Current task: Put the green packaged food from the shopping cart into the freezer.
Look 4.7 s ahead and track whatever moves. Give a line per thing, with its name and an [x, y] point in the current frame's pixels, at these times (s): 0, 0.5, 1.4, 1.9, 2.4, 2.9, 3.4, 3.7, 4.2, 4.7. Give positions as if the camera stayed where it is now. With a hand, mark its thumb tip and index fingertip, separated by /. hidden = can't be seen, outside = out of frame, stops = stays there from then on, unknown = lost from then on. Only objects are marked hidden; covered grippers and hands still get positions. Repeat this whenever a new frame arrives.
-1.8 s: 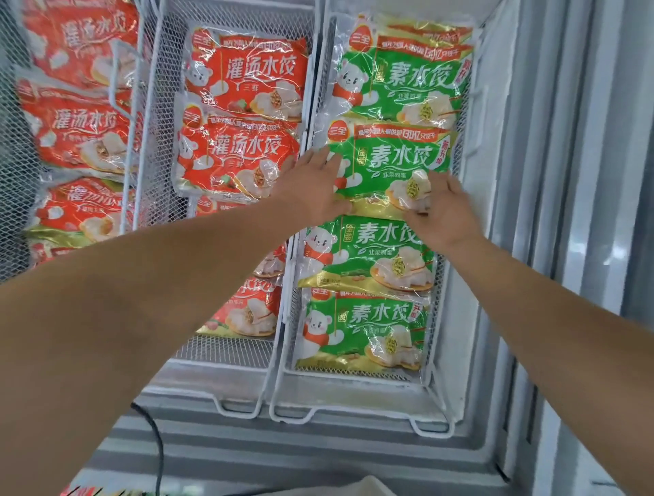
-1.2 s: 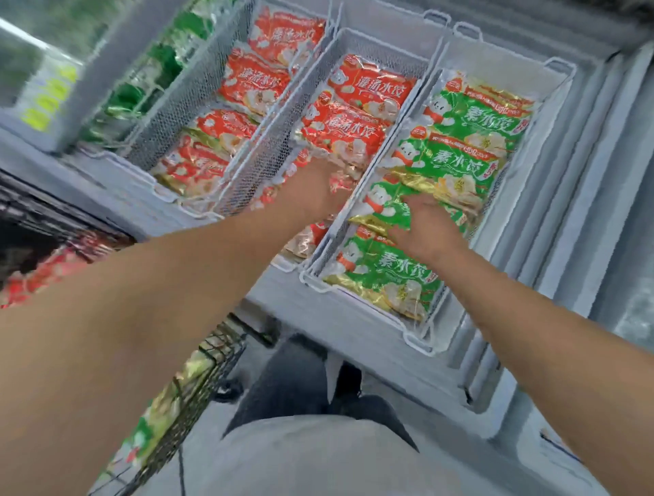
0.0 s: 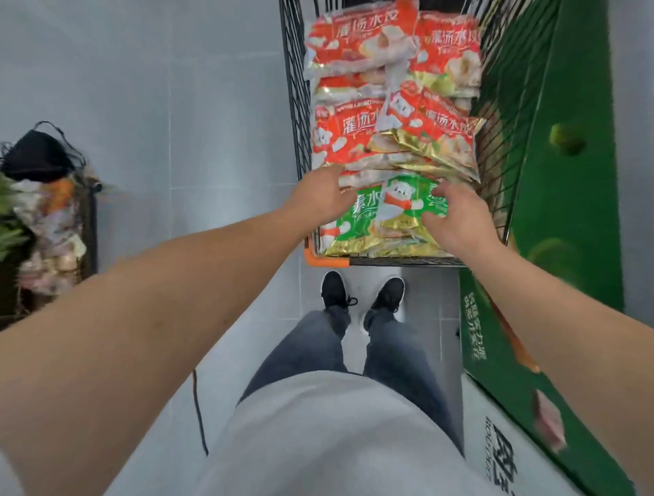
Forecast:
green dumpling bag: [414, 213] [414, 213] [405, 217] [396, 224] [389, 223] [438, 206] outside outside outside outside
left hand: [354, 192]/[343, 173] [381, 191]/[367, 179] [355, 207]/[355, 210] [344, 205]/[348, 209] [329, 211]/[335, 209] [370, 162]/[361, 169] outside outside outside outside
right hand: [426, 213]/[435, 191] [425, 203]/[433, 186] [432, 211]/[444, 201] [430, 210]/[430, 216] [437, 224]/[432, 220] [512, 232]/[504, 228] outside outside outside outside

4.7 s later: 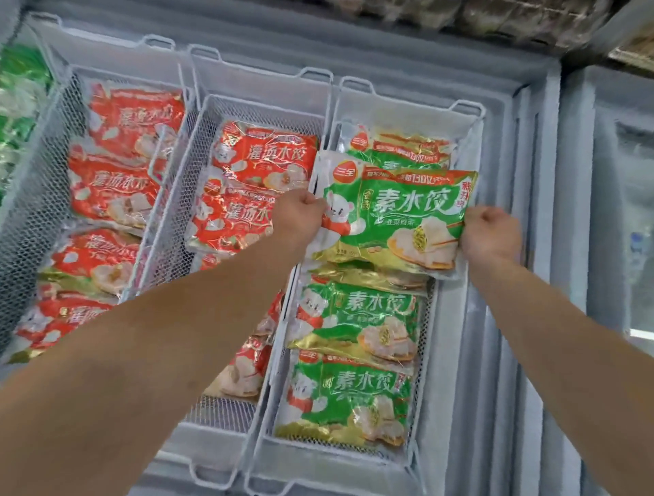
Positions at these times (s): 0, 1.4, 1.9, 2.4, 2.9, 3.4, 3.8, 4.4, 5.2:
green dumpling bag: [394, 215] [387, 179] stops
left hand: [322, 204]/[319, 211] [339, 222]/[329, 192] [269, 409]/[238, 361] outside outside outside outside outside outside
right hand: [480, 211]/[467, 221] [393, 261]/[408, 227] [351, 420]/[358, 361] outside outside outside outside outside outside

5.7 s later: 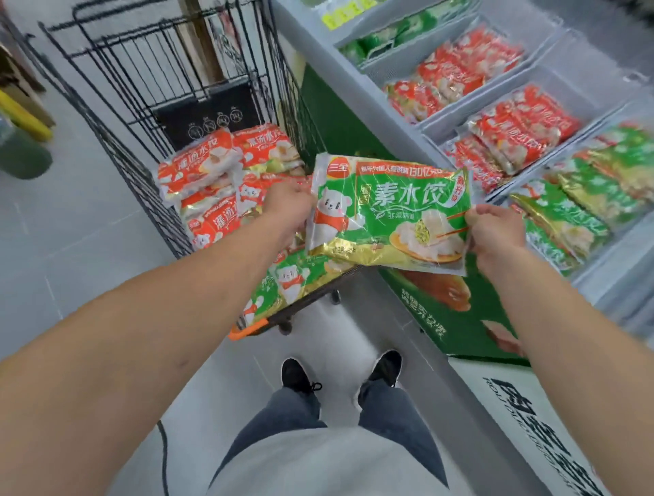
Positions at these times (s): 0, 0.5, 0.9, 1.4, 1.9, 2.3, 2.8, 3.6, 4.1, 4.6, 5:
green dumpling bag: [390, 215] [538, 213] [575, 217] [526, 243] [521, 249] [528, 243] [533, 237] stops
green dumpling bag: [312, 271] [312, 271] [312, 271] [312, 271] [312, 271] [312, 271] [312, 271] [312, 271] [312, 271] [311, 268] [287, 284]
left hand: [311, 205]/[315, 202] [501, 174]/[505, 174] [549, 163]/[557, 160] [515, 189]/[507, 184] [512, 236]/[539, 204] [514, 234]/[539, 203] [532, 198]/[523, 180] [292, 233]/[276, 222] [251, 273]/[241, 267] [276, 273]/[275, 276] [235, 288]/[234, 288]
right hand: [468, 215]/[464, 213] [650, 241]/outside outside [585, 253]/[593, 254] [532, 270]/[573, 247] [538, 267]/[576, 243] [566, 231]/[578, 217] [348, 227]/[346, 210] [301, 257]/[303, 243] [312, 260]/[314, 249] [317, 254]/[322, 244]

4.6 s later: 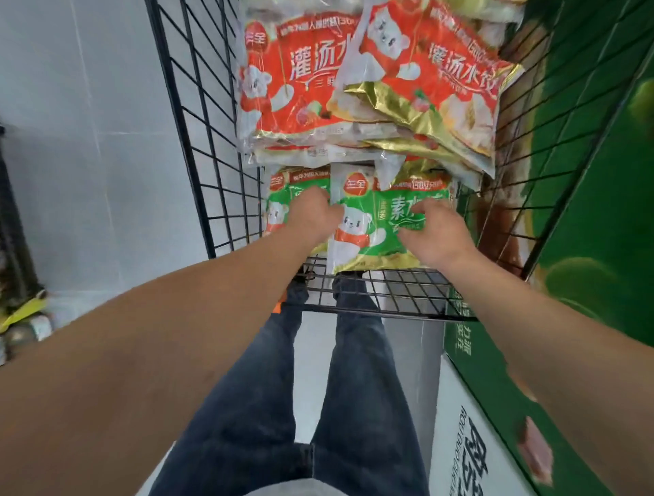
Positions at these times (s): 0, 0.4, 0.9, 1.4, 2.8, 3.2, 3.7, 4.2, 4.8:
green dumpling bag: [388, 220] [343, 216] [354, 222] [387, 238] outside outside outside outside outside
left hand: [339, 208]/[334, 213] [270, 195]/[271, 188] [284, 210]/[279, 208] [279, 201]/[280, 205] outside outside outside outside outside
right hand: [401, 229]/[415, 206] [413, 220]/[429, 202] [429, 226]/[419, 225] [496, 267]/[484, 253] outside outside outside outside outside

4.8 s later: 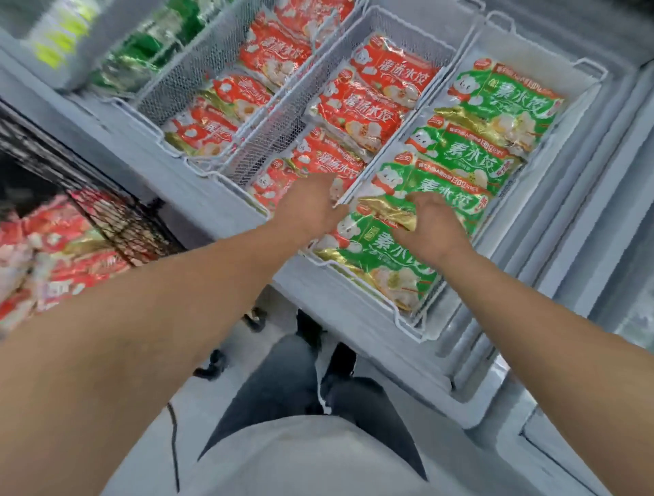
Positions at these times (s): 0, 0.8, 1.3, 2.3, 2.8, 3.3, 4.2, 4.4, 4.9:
green dumpling bag: hidden [159, 360] [159, 360] [170, 350] [167, 352] [124, 356] [287, 303] [361, 280] [452, 215]
left hand: [345, 205]/[332, 174] [46, 377]/[34, 360] [65, 395]/[57, 388] [112, 382]/[110, 383] [116, 393]/[120, 396] [54, 400]/[55, 406] [181, 292]/[184, 297] [270, 259]/[265, 263] [382, 179]/[388, 180]
right hand: [393, 230]/[410, 196] [93, 349]/[98, 321] [123, 362]/[134, 338] [183, 326]/[189, 326] [175, 329]/[172, 328] [141, 333]/[133, 337] [349, 326]/[355, 309] [427, 298]/[428, 294] [523, 237]/[520, 237]

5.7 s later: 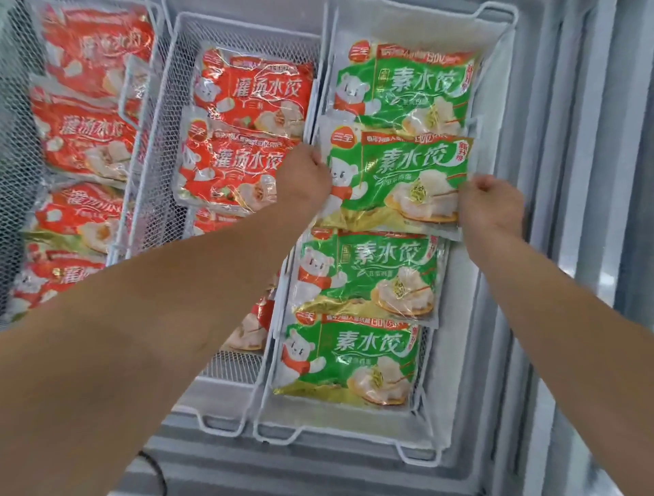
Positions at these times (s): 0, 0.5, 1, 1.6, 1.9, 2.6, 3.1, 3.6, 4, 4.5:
left hand: [319, 168]/[323, 165] [370, 208]/[349, 141] [368, 215]/[348, 138] [312, 304]/[287, 264] [211, 444]/[174, 410] outside outside outside outside outside
right hand: [465, 183]/[461, 179] [403, 209]/[435, 159] [393, 219]/[437, 163] [391, 330]/[401, 276] [299, 438]/[293, 378] outside outside outside/[179, 475] [184, 487]/[184, 459] [186, 470]/[192, 466]

